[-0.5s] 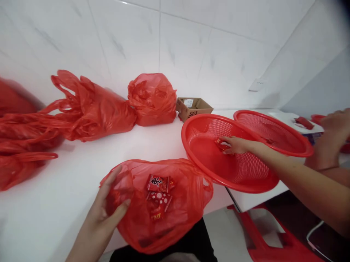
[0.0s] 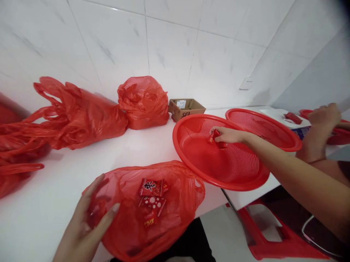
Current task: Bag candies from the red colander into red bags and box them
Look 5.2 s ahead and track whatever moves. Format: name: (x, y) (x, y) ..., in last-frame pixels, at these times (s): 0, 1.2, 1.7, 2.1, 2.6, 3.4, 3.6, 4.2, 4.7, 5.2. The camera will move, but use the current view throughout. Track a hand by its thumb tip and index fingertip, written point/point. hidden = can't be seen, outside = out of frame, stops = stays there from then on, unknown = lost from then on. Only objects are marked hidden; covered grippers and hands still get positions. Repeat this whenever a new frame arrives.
red plastic bag: (147, 207) (141, 217) (137, 211) (138, 213) hidden (96, 255) outside (117, 211) (109, 200) (115, 196)
red, gold and white candies: (218, 138) (160, 183) (149, 200) (149, 200) hidden hidden hidden hidden hidden hidden
left hand: (117, 201)/(103, 176) (111, 223)/(112, 195) (94, 219)/(79, 192) (78, 215)/(72, 211) unknown
right hand: (215, 142)/(209, 137) (148, 191)/(134, 174) (170, 195)/(161, 184) (193, 214)/(183, 196) (204, 99)/(188, 99) unknown

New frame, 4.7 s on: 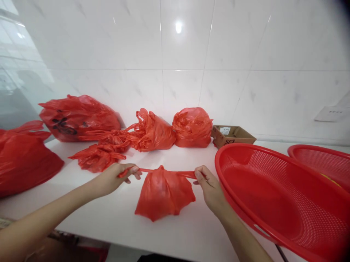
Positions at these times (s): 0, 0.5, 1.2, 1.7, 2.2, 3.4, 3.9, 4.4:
red plastic bag: (164, 193) (164, 194) (175, 170) (174, 170) (174, 172) (178, 174) (141, 179) (92, 170)
left hand: (141, 170)/(142, 181) (155, 166)/(154, 174) (164, 159)/(162, 163) (163, 164)/(162, 166) (162, 164)/(162, 168) (173, 166)/(174, 162) (135, 170)/(133, 173) (84, 163)/(91, 156)
right hand: (195, 170)/(195, 180) (180, 169)/(178, 170) (195, 158)/(194, 158) (192, 162)/(193, 163) unknown

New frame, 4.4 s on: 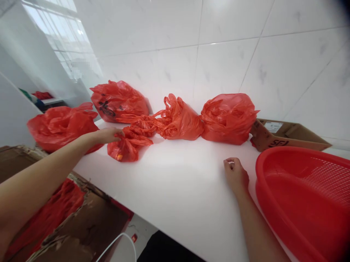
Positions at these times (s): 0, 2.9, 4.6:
red plastic bag: (125, 148) (132, 143) (132, 143)
red colander: hidden outside (308, 216)
yellow candy bar: hidden outside (286, 178)
dark red wrapped candies: hidden outside (327, 211)
left hand: (119, 141)/(124, 136) (242, 218)/(239, 188) (239, 159)/(238, 155)
right hand: (226, 162)/(226, 163) outside (258, 108)/(255, 113)

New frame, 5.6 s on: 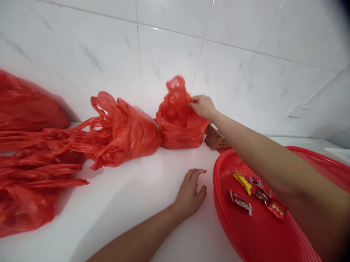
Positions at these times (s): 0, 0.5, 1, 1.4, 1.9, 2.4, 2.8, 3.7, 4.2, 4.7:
red plastic bag: (177, 100) (239, 103) (225, 152) (249, 256) outside (176, 222) (185, 248) (172, 227) (171, 247) outside
left hand: (202, 188)/(207, 172) (182, 156)/(189, 151) (168, 177)/(160, 170) unknown
right hand: (191, 103)/(191, 105) (233, 130)/(223, 134) (325, 182)/(309, 180) (325, 225)/(313, 218) (300, 232)/(308, 235) outside/(261, 255) outside outside/(197, 248) (205, 204)/(196, 185) outside/(215, 259)

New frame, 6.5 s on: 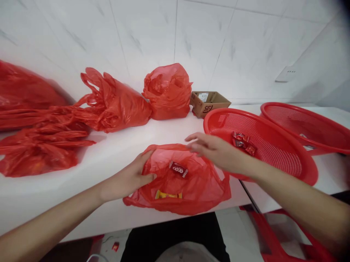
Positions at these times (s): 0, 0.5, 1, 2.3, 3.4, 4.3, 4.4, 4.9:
red plastic bag: (178, 180) hidden hidden (173, 185) (147, 168) (136, 203) (136, 219) (126, 210)
dark red wrapped candies: (246, 148) (242, 142) (235, 134) (161, 189) hidden hidden hidden hidden
red and white wrapped candy: (240, 137) (240, 137) hidden (233, 131) hidden hidden hidden hidden

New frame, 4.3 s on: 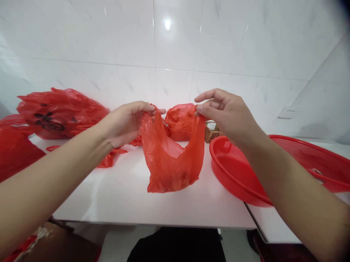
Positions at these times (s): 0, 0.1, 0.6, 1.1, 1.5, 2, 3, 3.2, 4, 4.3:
red plastic bag: (172, 166) (172, 173) (170, 166) (170, 167) (175, 164) (169, 173) (170, 170) (170, 168) stops
yellow candy bar: hidden hidden hidden hidden hidden hidden (170, 179) (170, 176) (170, 174) (168, 172)
left hand: (157, 108)/(155, 115) (161, 110)/(155, 118) (190, 145)/(191, 138) (180, 132)/(174, 144) (168, 148)/(176, 148) (154, 152)/(154, 160) (159, 153)/(157, 157) (160, 156)/(159, 158) (155, 155)/(153, 156) (150, 155)/(150, 154)
right hand: (198, 108)/(196, 104) (194, 110)/(192, 107) (176, 118)/(172, 116) (186, 134)/(186, 130) (179, 140)/(173, 139) (189, 147)/(190, 157) (184, 157)/(184, 157) (183, 157)/(184, 157) (189, 157)/(190, 157) (192, 158)/(191, 157)

